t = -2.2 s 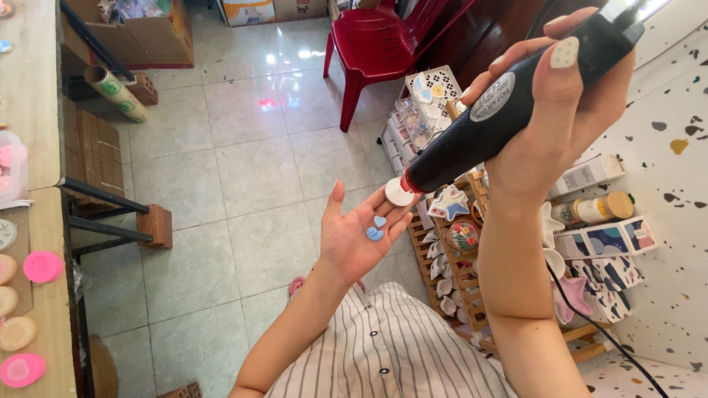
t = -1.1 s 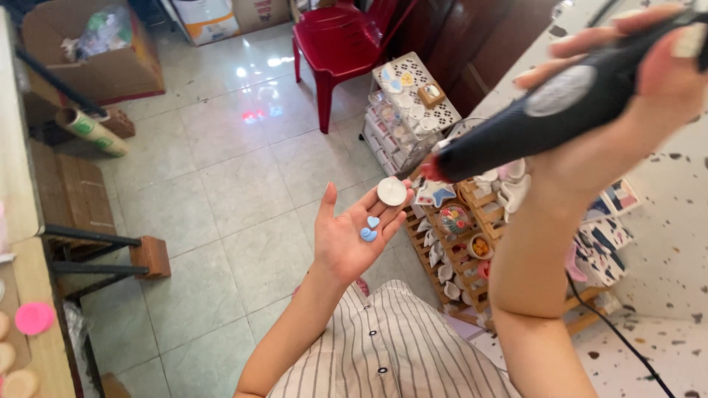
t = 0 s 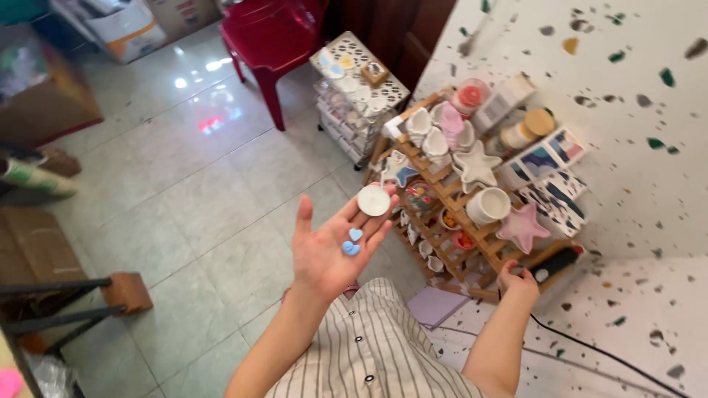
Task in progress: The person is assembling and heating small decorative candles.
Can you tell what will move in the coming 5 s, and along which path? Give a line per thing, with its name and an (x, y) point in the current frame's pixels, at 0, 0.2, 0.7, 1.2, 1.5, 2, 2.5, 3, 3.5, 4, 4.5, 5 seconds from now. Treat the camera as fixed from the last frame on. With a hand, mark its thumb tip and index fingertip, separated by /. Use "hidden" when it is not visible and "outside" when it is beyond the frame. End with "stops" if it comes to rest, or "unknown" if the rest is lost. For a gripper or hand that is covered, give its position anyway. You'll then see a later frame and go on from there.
black heat gun: (550, 266) (508, 276) stops
white tealight candle: (374, 200) (362, 203) (322, 209) (303, 210) (319, 218) (310, 218) (306, 218) (306, 219) (306, 219) (310, 220) (313, 219) (306, 215)
blue wax rose: (351, 248) (345, 251) (318, 260) (315, 262) (335, 213) (314, 222) (310, 223) (311, 222) (311, 220) (315, 223) (318, 221) (311, 218)
blue wax heart: (355, 234) (348, 238) (318, 246) (302, 248) (310, 254) (304, 255) (300, 256) (299, 255) (298, 242) (303, 245) (309, 263) (311, 275)
left hand: (302, 192)/(379, 186) (291, 204)/(364, 187) (248, 230)/(322, 191) (231, 234)/(304, 194) (255, 225)/(319, 205) (245, 231)/(313, 205) (239, 232)/(309, 204) (240, 237)/(305, 203) (240, 240)/(303, 203) (242, 242)/(311, 206) (245, 236)/(315, 203) (238, 234)/(306, 199)
right hand: (525, 268)/(514, 267) (504, 216)/(504, 210) (325, 270)/(330, 251) (316, 270)/(317, 248) (340, 223)/(337, 200) (321, 233)/(316, 206) (324, 246)/(308, 217) (313, 264)/(301, 248) (315, 261)/(310, 246) (307, 257)/(302, 240) (314, 273)/(309, 255) (315, 284)/(312, 271)

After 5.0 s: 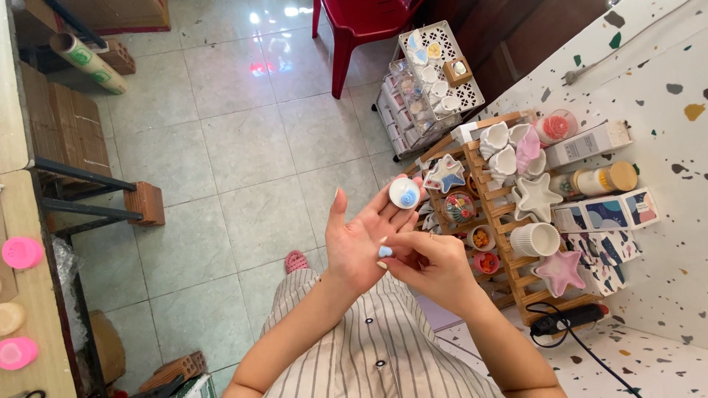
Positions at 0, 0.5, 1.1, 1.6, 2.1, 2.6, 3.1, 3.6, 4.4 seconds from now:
white tealight candle: (404, 192) (402, 191) (406, 193) (418, 200) (414, 200) (410, 197) (411, 199) (410, 202) (329, 205)
blue wax rose: (408, 197) (406, 195) (410, 197) (422, 205) (419, 203) (418, 199) (419, 200) (413, 207) (335, 208)
blue wax heart: (385, 251) (381, 252) (383, 249) (408, 200) (406, 199) (405, 196) (405, 198) (399, 203) hidden
left hand: (336, 186)/(405, 175) (334, 185)/(402, 173) (335, 186)/(406, 175) (349, 193)/(415, 182) (345, 195)/(412, 183) (344, 197)/(410, 183) (344, 197)/(411, 184) (372, 198)/(409, 180) (330, 204)/(338, 192)
right hand: (385, 261)/(389, 248) (397, 265)/(383, 238) (390, 264)/(384, 239) (409, 207)/(414, 189) (404, 209)/(412, 190) (398, 226)/(406, 198) (397, 225)/(404, 200) (403, 217)/(456, 169) (335, 216)/(364, 168)

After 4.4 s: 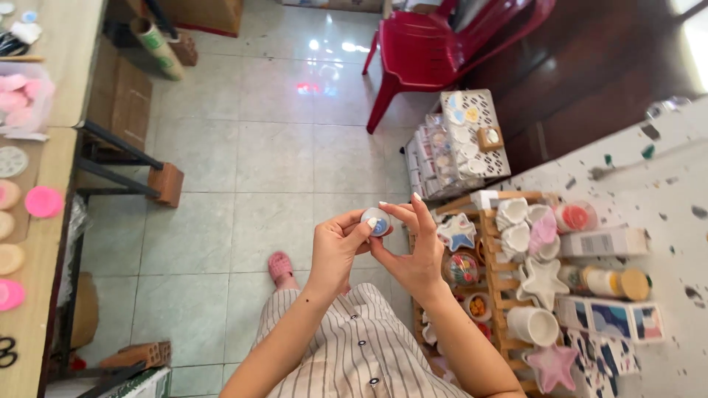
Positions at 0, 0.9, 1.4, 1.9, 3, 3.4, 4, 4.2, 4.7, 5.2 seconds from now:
white tealight candle: (375, 222) (185, 55) (164, 48) hidden outside stops
blue wax rose: (379, 227) (187, 55) (166, 47) hidden outside stops
white tealight candle: hidden hidden (99, 37) (93, 37) outside outside (35, 7) (36, 15) (36, 17) (34, 22)
left hand: (369, 221)/(378, 212) (126, 146)/(148, 148) (188, 222)/(192, 226) unknown
right hand: (371, 233)/(415, 196) (175, 56)/(192, 23) (158, 51)/(161, 31) (95, 45)/(92, 30) outside outside outside outside (135, 3)/outside outside

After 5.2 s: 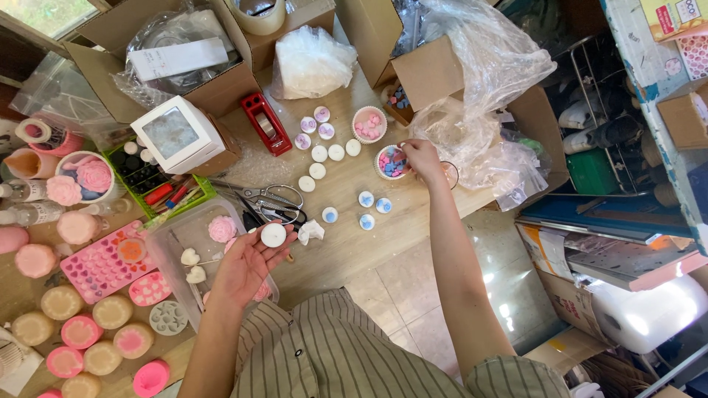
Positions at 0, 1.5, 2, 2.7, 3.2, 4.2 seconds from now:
white tealight candle: (273, 234) (277, 237) (287, 232) (306, 212) (320, 229) (320, 223)
light blue wax flower: hidden hidden (406, 153) (344, 205) (323, 215) (321, 216)
left hand: (255, 231)/(280, 224) (257, 233)/(282, 226) (266, 228)/(293, 220) (272, 212)/(307, 196) (300, 224)/(320, 213) (298, 214)/(322, 212)
right hand: (404, 146)/(398, 147) (400, 157)/(400, 155) (414, 156)/(407, 148) (351, 215)/(346, 194) (341, 221)/(315, 208) (341, 204)/(325, 200)

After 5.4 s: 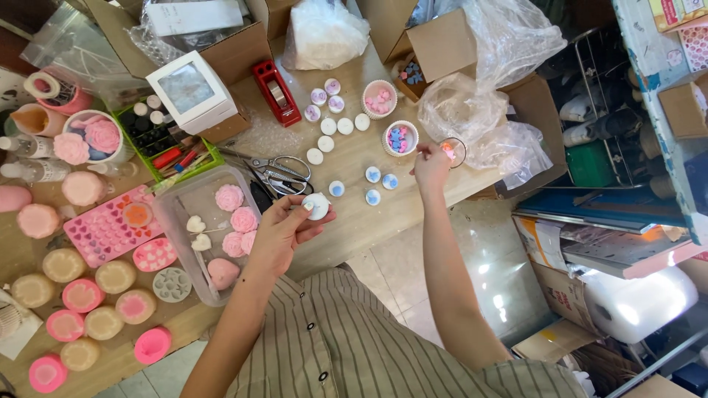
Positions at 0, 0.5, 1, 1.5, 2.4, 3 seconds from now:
white tealight candle: (316, 206) (314, 202) (225, 201) (255, 207) (323, 190) (328, 202)
light blue wax flower: (313, 210) (311, 207) (220, 205) (248, 210) (315, 191) (319, 203)
tiny blue wax piece: hidden hidden hidden hidden (344, 182) (348, 198)
left hand: (305, 202)/(311, 200) (302, 201)/(308, 198) (212, 202)/(222, 194) (232, 208)/(243, 201) (314, 198)/(314, 186) (317, 207)/(321, 193)
right hand: (420, 151)/(415, 146) (410, 145)/(410, 139) (405, 144)/(409, 144) (400, 147)/(410, 141) (350, 181)/(346, 178) (353, 197)/(350, 184)

